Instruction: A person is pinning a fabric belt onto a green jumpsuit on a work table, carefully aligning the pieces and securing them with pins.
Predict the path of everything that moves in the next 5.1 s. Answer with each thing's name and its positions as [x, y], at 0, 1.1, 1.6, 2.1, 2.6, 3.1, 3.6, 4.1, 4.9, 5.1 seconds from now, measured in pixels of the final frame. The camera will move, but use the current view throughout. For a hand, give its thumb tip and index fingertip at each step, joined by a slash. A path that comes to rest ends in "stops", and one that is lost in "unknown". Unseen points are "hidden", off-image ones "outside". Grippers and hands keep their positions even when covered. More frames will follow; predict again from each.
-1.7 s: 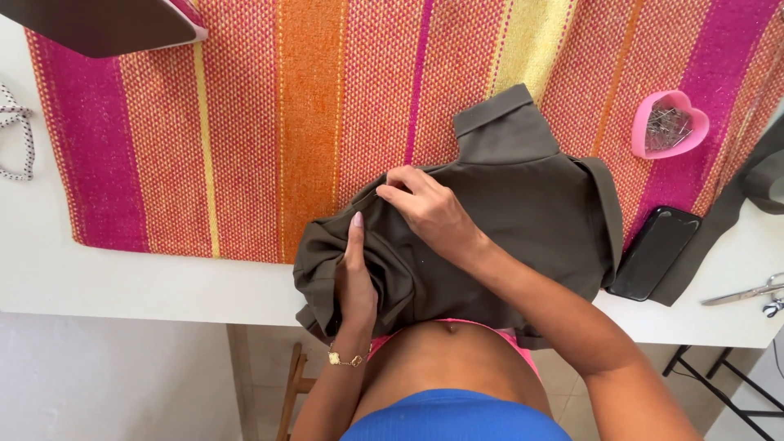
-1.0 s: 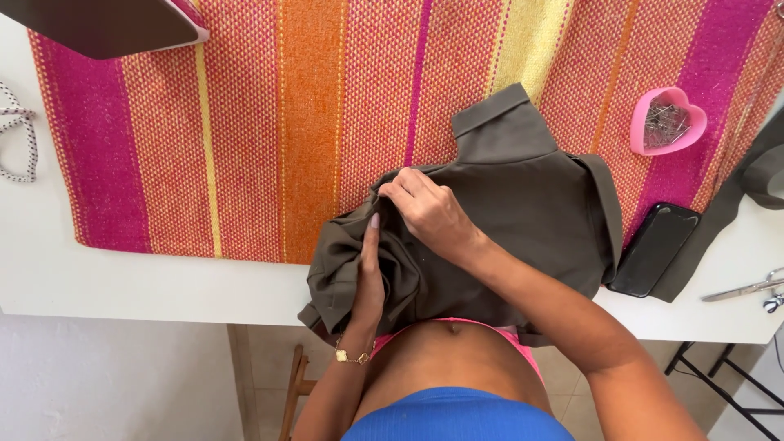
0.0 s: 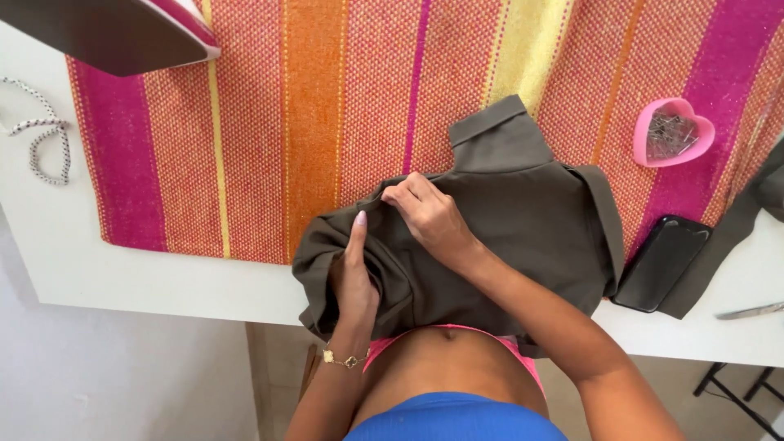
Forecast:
olive green jumpsuit: [478, 233] [487, 233] [487, 233] [490, 223] [495, 212] [504, 221] [498, 231] [477, 231] [470, 240] [419, 270]
left hand: [375, 206]/[364, 201] [384, 200]/[380, 193] [399, 202]/[395, 194] [387, 205]/[381, 202] [393, 203]/[381, 202] [408, 191]/[386, 191] [363, 198]/[363, 198] [354, 198]/[369, 194] [341, 216]/[328, 224] [330, 255]/[310, 252]
right hand: [388, 192]/[388, 195] [396, 195]/[391, 196] [400, 198]/[396, 189] [403, 197]/[398, 183] [416, 200]/[401, 185] [437, 184]/[423, 173] [408, 192]/[408, 180] [385, 190]/[387, 183] [383, 186]/[391, 180] [396, 228]/[406, 220]

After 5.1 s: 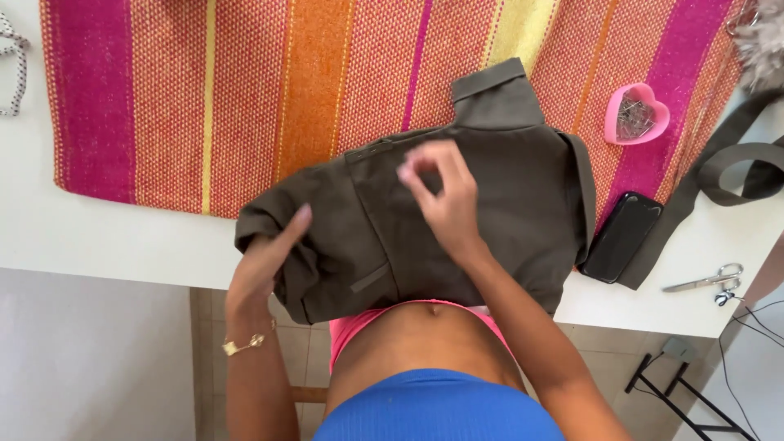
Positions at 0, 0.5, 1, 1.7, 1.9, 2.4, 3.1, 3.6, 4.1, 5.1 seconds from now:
olive green jumpsuit: [416, 223] [448, 221] [458, 216] [479, 230] [480, 231] [480, 232] [473, 223] [460, 214] [461, 213] [471, 216]
left hand: [334, 196]/[301, 208] [398, 251]/[343, 222] [412, 256]/[365, 240] [436, 267]/[393, 238] [436, 276]/[397, 240] [428, 274]/[392, 233] [405, 261]/[368, 223] [361, 240]/[361, 233] [369, 242]/[366, 235] [419, 250]/[390, 225]
right hand: [398, 178]/[408, 170] [396, 268]/[398, 263] [422, 260]/[425, 251] [429, 260]/[436, 253] [427, 263]/[436, 252] [425, 263]/[431, 257] [418, 263]/[422, 255] stops

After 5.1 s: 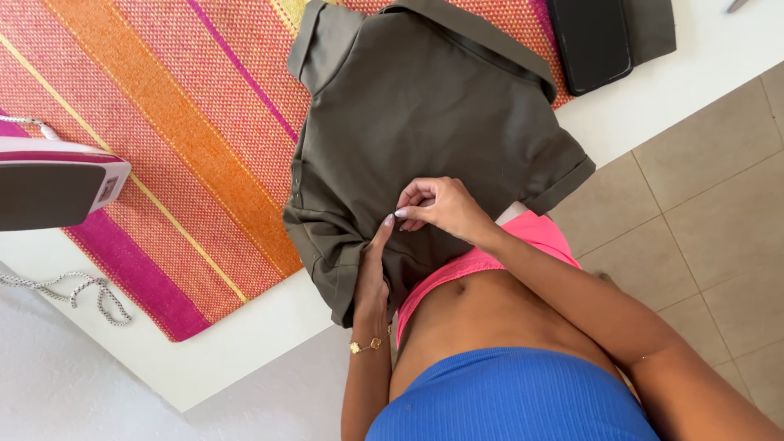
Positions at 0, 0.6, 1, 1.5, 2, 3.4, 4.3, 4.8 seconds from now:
olive green jumpsuit: [416, 145] [417, 149] [415, 149] [413, 148] [414, 150] [417, 147] [408, 149] [404, 155]
left hand: [387, 212]/[371, 206] [392, 215]/[382, 206] [396, 213]/[389, 207] [388, 215]/[380, 205] [393, 220]/[391, 212] [377, 242]/[367, 232] [388, 224]/[384, 213] [385, 219]/[359, 214]
right hand: [400, 216]/[398, 208] [397, 218]/[397, 210] [395, 219]/[395, 215] [397, 213]/[394, 208] [396, 216]/[394, 211] [400, 221]/[397, 215] [395, 217]/[402, 209] [650, 22]/[668, 3]

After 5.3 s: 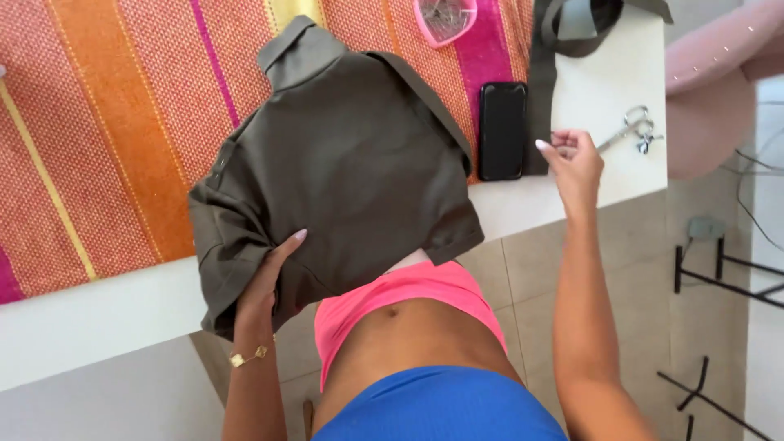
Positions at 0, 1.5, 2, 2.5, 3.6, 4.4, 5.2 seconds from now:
olive green fabric belt: [551, 37] [457, 126] [459, 135] [461, 133] [543, 100] [549, 97] [549, 97]
left hand: [303, 208]/[266, 221] [273, 224]/[268, 225] [282, 219]/[277, 219] [279, 218]/[278, 219] [294, 240]/[257, 230] [289, 223]/[278, 228] [287, 226]/[278, 232]
right hand: [543, 141]/[555, 135] [299, 230]/[315, 222] [269, 214]/[281, 206] [269, 214]/[278, 205] [496, 146]/[504, 144] [308, 235]/[308, 221] [316, 228]/[314, 215]

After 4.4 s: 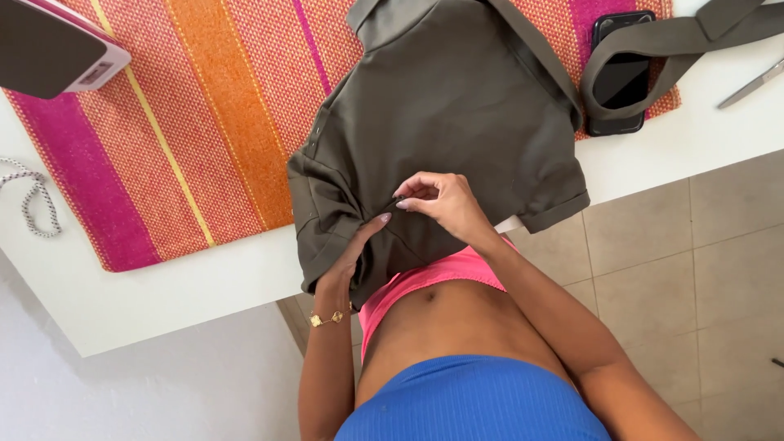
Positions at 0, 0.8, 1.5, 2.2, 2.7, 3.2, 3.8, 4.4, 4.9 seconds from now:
olive green jumpsuit: [429, 137] [429, 136] [430, 137] [432, 139] [424, 148] [422, 148] [419, 154] [424, 153] [422, 143]
left hand: [381, 195]/[364, 201] [378, 198]/[364, 205] [403, 210]/[395, 200] [398, 226]/[383, 209] [401, 199]/[366, 190] [401, 197]/[348, 194] [402, 199]/[345, 196] [397, 180]/[347, 197] [414, 192]/[380, 194]
right hand: [399, 207]/[398, 193] [406, 200]/[403, 186] [408, 197]/[404, 191] [408, 192]/[408, 191] [528, 47]/[535, 39] outside outside [472, 146]/[492, 158] [408, 203]/[410, 193]

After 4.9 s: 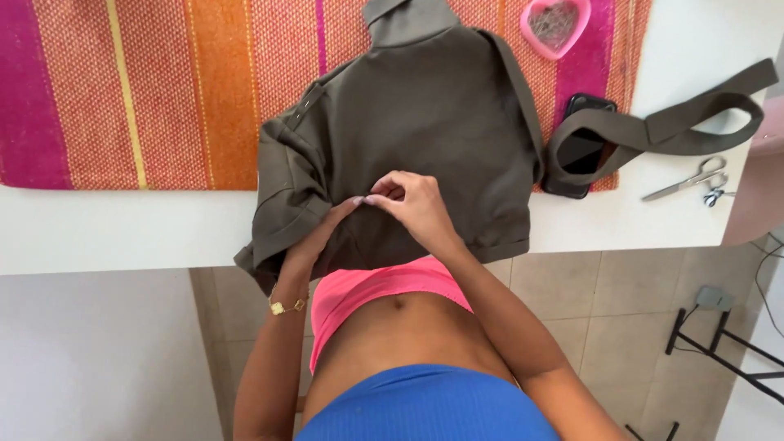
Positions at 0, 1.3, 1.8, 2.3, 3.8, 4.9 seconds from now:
left hand: [379, 191]/[342, 186] [379, 194]/[352, 191] [334, 192]/[319, 176] [301, 199]/[336, 190] [359, 195]/[335, 183] [366, 194]/[323, 184]
right hand: [369, 200]/[374, 191] [373, 197]/[373, 197] [476, 348]/[485, 340] [384, 335]/[381, 330] [370, 197]/[367, 202] [370, 197]/[368, 204]

